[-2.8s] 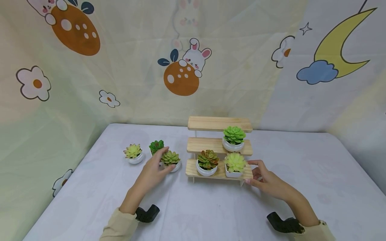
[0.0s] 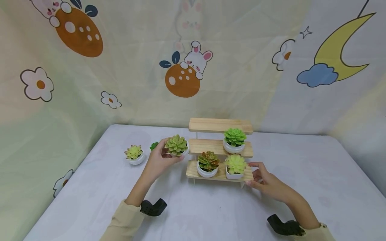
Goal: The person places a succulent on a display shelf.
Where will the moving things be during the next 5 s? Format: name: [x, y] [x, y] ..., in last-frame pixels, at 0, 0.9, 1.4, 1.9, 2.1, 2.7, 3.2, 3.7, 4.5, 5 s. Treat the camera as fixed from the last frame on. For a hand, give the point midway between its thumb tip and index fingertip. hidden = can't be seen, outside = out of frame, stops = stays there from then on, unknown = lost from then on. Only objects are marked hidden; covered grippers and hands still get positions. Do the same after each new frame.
olive-green succulent in round white pot: [177, 147] [196, 140] [200, 139] [206, 138] stops
left hand: [180, 148] [191, 141] [199, 143] [202, 141] [203, 142] [204, 142] [194, 138] [179, 136] [160, 144] [157, 147]

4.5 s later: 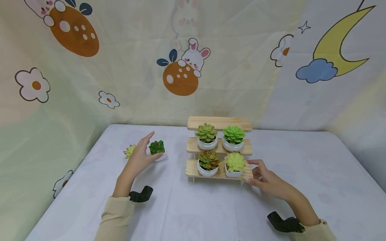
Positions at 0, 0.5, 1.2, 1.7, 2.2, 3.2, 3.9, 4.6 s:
dark green succulent in square white pot: [157, 150] [157, 150] [162, 152] [163, 152] [164, 151] [181, 117] [200, 113] [208, 113]
left hand: [158, 143] [156, 146] [161, 151] [162, 152] [164, 150] [180, 115] [196, 111] [204, 111]

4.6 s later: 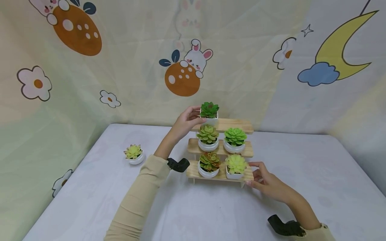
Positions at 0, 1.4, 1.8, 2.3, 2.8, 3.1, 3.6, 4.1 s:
left hand: [205, 112] [168, 122] [147, 131] [134, 141] [128, 147] [127, 151] [133, 152] [134, 151]

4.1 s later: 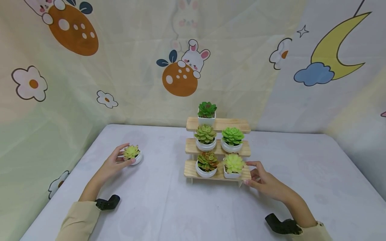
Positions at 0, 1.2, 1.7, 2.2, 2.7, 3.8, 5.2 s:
pale yellow-green succulent in round white pot: [133, 155] [134, 154] [143, 143] [167, 130] [191, 116] [241, 107] [236, 116]
left hand: [131, 152] [134, 153] [143, 142] [167, 129] [191, 115] [241, 105] [228, 114]

